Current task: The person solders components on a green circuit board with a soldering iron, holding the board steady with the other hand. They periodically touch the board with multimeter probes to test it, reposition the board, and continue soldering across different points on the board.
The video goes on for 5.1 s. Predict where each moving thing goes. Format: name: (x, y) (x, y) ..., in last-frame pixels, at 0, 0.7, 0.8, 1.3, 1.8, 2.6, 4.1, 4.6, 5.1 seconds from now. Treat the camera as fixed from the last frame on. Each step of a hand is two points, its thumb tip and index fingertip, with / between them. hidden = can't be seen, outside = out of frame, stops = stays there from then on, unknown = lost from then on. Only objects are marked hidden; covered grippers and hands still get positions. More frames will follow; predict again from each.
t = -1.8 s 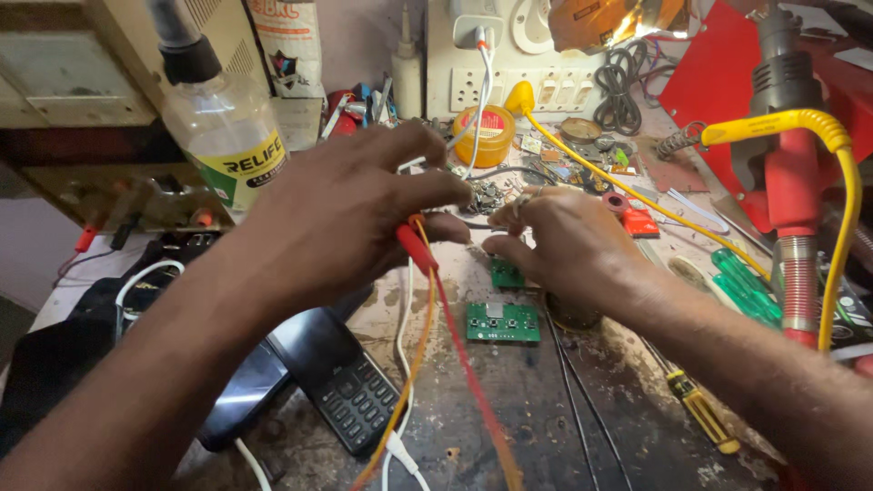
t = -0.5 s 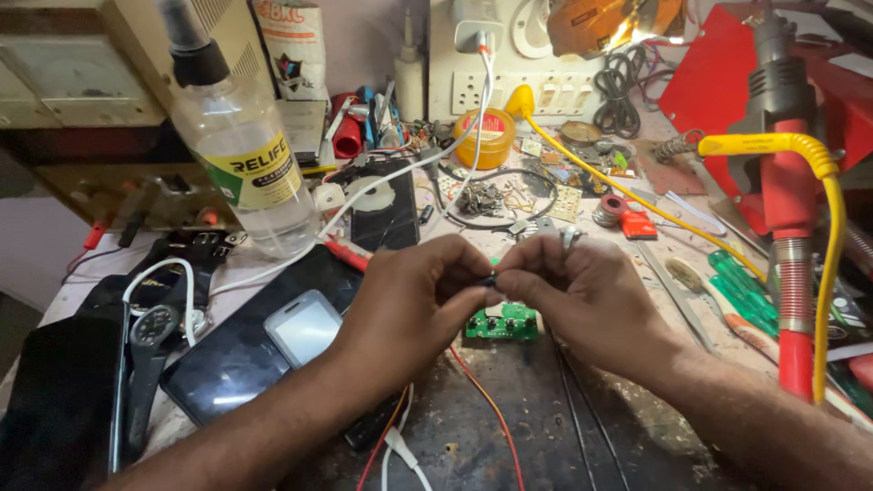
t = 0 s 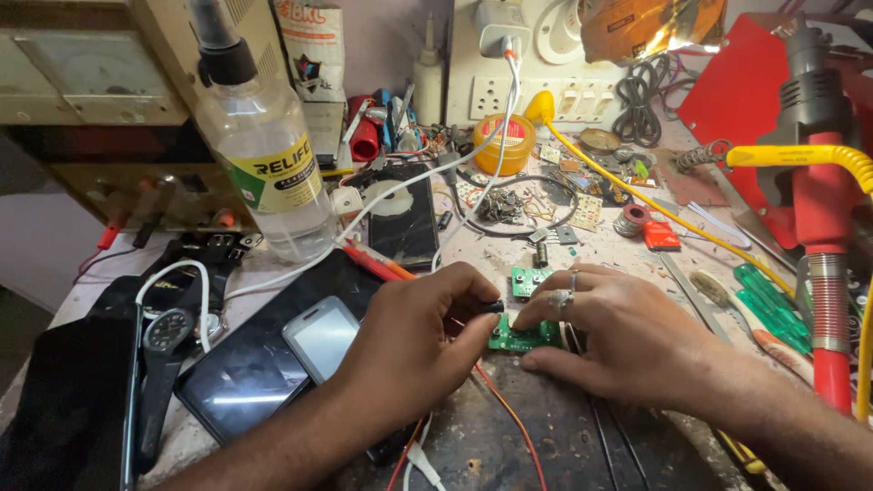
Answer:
green circuit board with buttons: (524, 334) (507, 328) (507, 328) (511, 324) (531, 320) (536, 331) stops
yellow soldering iron: (761, 155) (761, 155) (761, 155) (761, 155) (761, 155) (761, 155) (776, 103) (759, 152) (713, 254)
small black capacitor: (492, 307) (474, 299) (473, 298) (483, 304) (499, 325) (512, 325) (511, 330) (513, 329) hidden
left hand: (491, 322)/(488, 302) (475, 313)/(469, 286) (472, 313)/(466, 285) (480, 317)/(479, 297) (496, 338)/(498, 320) (513, 337)/(509, 322) (510, 343)/(508, 329) (512, 336)/(510, 323) (509, 343)/(505, 332)
right hand: (528, 365)/(519, 323) (505, 177)/(508, 169) (494, 175)/(497, 167) (534, 372)/(523, 331) (548, 364)/(543, 312) (704, 206)/(721, 182) (799, 141)/(785, 140) (759, 169)/(735, 179) (752, 219)/(716, 234)

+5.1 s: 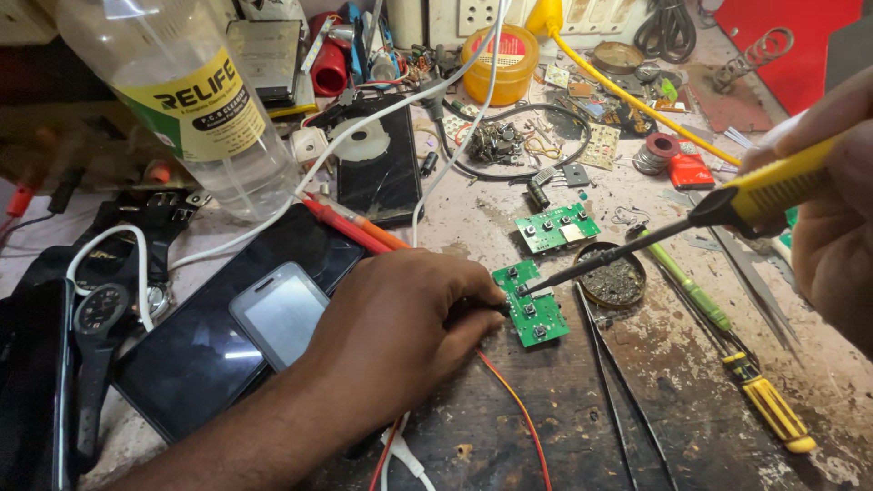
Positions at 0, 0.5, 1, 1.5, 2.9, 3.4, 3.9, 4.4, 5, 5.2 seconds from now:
yellow soldering iron: (767, 191) (740, 201) (738, 205) (736, 205) (729, 174) (727, 174) (719, 169) (729, 165) (722, 168) (719, 168)
left hand: (495, 325)/(491, 309) (496, 329)/(491, 310) (498, 328)/(493, 311) (500, 328)/(492, 313) (498, 333)/(489, 319) (498, 332)/(489, 321) (500, 335)/(488, 324) (498, 338)/(480, 331) (497, 336)/(479, 329) (498, 333)/(489, 322)
right hand: (870, 133)/(797, 162) (816, 148)/(786, 162) (817, 154)/(789, 172) (814, 153)/(789, 161) (781, 133)/(742, 136) (776, 130)/(739, 135) (759, 124)/(738, 129) (777, 116)/(757, 127) (767, 120)/(741, 134) (763, 123)/(733, 134)

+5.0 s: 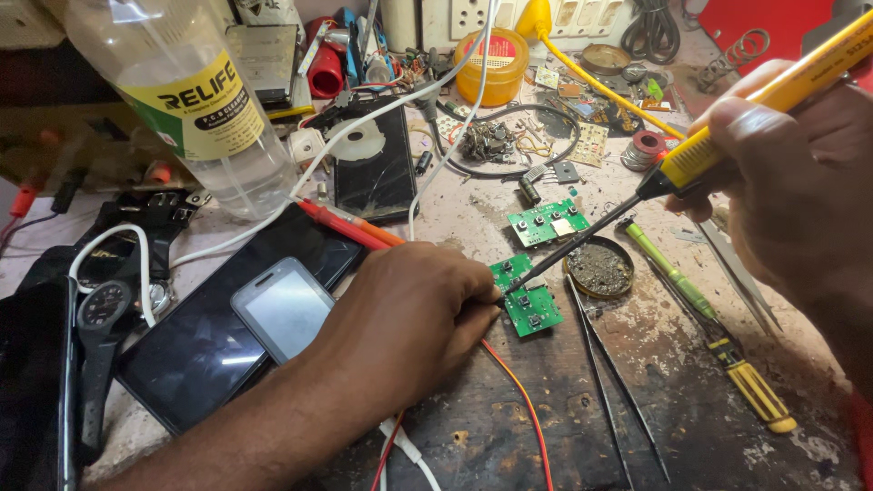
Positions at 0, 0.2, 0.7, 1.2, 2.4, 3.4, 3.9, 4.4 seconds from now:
left hand: (489, 318)/(473, 312) (490, 315)/(481, 306) (489, 316)/(478, 310) (492, 316)/(481, 309) (492, 319)/(492, 304) stops
right hand: (734, 111)/(712, 124) (730, 113)/(705, 124) (736, 138)/(715, 142) (738, 133)/(714, 136) (717, 119)/(696, 132) (720, 122)/(700, 130) (722, 121)/(700, 131) (719, 122)/(691, 133)

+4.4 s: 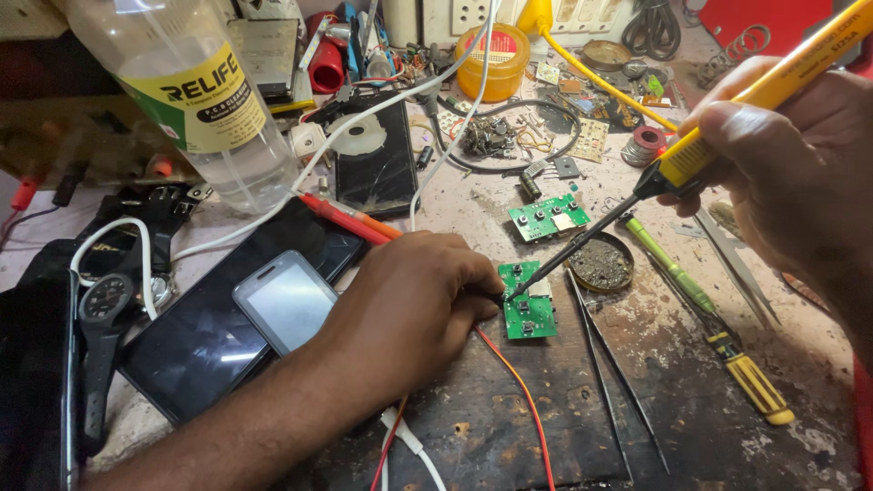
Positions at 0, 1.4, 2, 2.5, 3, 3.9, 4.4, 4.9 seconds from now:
green circuit board with buttons: (527, 300) (527, 300) (527, 300) (527, 300) (527, 300) (538, 300) (553, 283) (544, 284)
yellow soldering iron: (692, 154) (713, 166) (728, 182) (719, 178) (736, 162) outside outside outside
small black capacitor: hidden hidden hidden hidden hidden (508, 295) (517, 272) (510, 277)
left hand: (486, 309)/(493, 299) (485, 307)/(494, 298) (486, 308)/(492, 298) (486, 307)/(494, 298) (486, 308)/(494, 298) (504, 310)/(503, 283) (517, 288)/(512, 269) (510, 296)/(506, 280)
right hand: (721, 113)/(693, 124) (753, 132)/(731, 142) (774, 149)/(762, 142) (757, 147)/(733, 148) (784, 123)/(768, 132) unknown

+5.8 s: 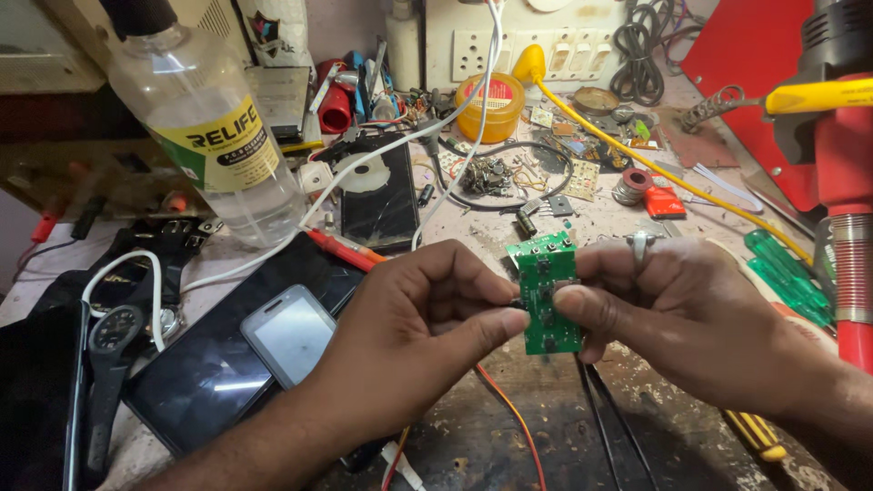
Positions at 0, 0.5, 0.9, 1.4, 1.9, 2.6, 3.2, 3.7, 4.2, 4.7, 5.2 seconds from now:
green circuit board with buttons: (551, 303) (549, 307) (533, 358) (531, 361) (531, 361) (531, 361) (531, 361) (520, 348) (521, 346) (515, 348) (513, 352)
red test probe: (344, 251) (344, 251) (344, 251) (390, 292) (422, 242) (338, 185) (417, 257) (465, 287) stops
orange test probe with LED: (362, 250) (362, 250) (362, 250) (397, 284) (439, 245) (700, 324) (644, 330) (648, 373) (637, 379) (621, 381) (618, 390)
small black capacitor: (517, 303) (511, 310) (505, 374) (506, 377) (506, 377) (506, 377) (506, 377) hidden hidden hidden hidden
left hand: (517, 324)/(504, 309) (515, 326)/(500, 299) (393, 230)/(389, 220) (355, 290)/(364, 286) (395, 251)/(431, 220) (371, 189)/(386, 175) (460, 294)/(462, 259) (495, 325)/(493, 304) (491, 331)/(494, 304) (489, 328)/(492, 306) (491, 333)/(492, 312)
right hand: (565, 303)/(552, 304) (564, 306)/(546, 306) (530, 348)/(532, 312) (551, 306)/(563, 287) (570, 311)/(573, 251) (613, 323)/(596, 294) (561, 330)/(543, 291) (570, 373)/(566, 349) (564, 384)/(550, 348) (551, 382)/(534, 349) (546, 386)/(539, 363)

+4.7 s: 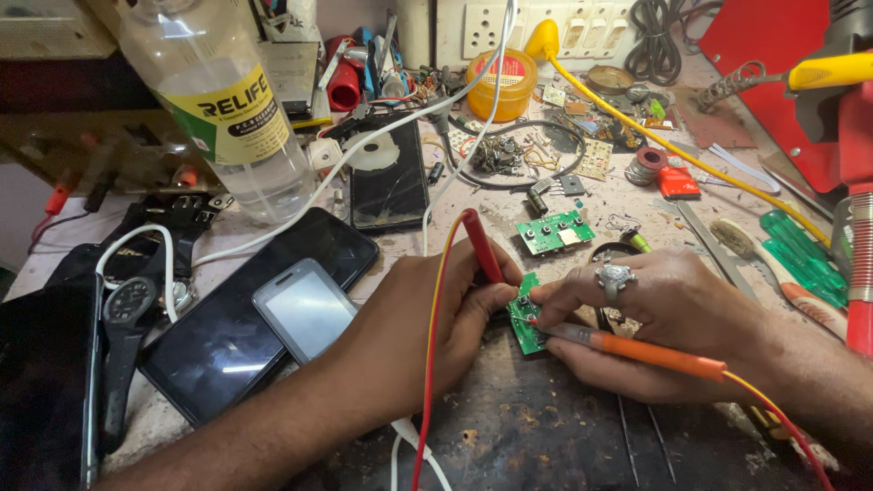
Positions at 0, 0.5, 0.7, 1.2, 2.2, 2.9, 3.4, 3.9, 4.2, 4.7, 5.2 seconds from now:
green circuit board with buttons: (529, 315) (527, 317) (526, 316) (525, 318) (552, 319) (563, 314) (566, 317) (562, 316) (557, 318) (551, 321) (550, 321)
red test probe: (484, 248) (483, 250) (483, 252) (483, 253) (481, 275) (502, 310) (505, 312) (498, 314) (494, 315) stops
orange test probe with LED: (636, 349) (634, 356) (630, 355) (631, 357) (628, 333) (689, 267) (654, 244) (641, 252) stops
left hand: (504, 293)/(507, 273) (505, 298)/(507, 278) (505, 298)/(507, 278) (501, 300)/(504, 277) (524, 302)/(523, 286) (537, 331)/(530, 306) (537, 331)/(532, 308) (531, 329)/(526, 310) (530, 328)/(526, 308) (524, 331)/(518, 312) (525, 333)/(520, 312)
right hand: (564, 351)/(548, 318) (559, 353)/(553, 331) (567, 355)/(552, 317) (566, 356)/(556, 331) (562, 369)/(556, 295) (613, 271)/(590, 257) (602, 285)/(577, 269) (600, 293)/(570, 279) (600, 297)/(575, 280) (602, 290)/(568, 274) (605, 292)/(573, 279)

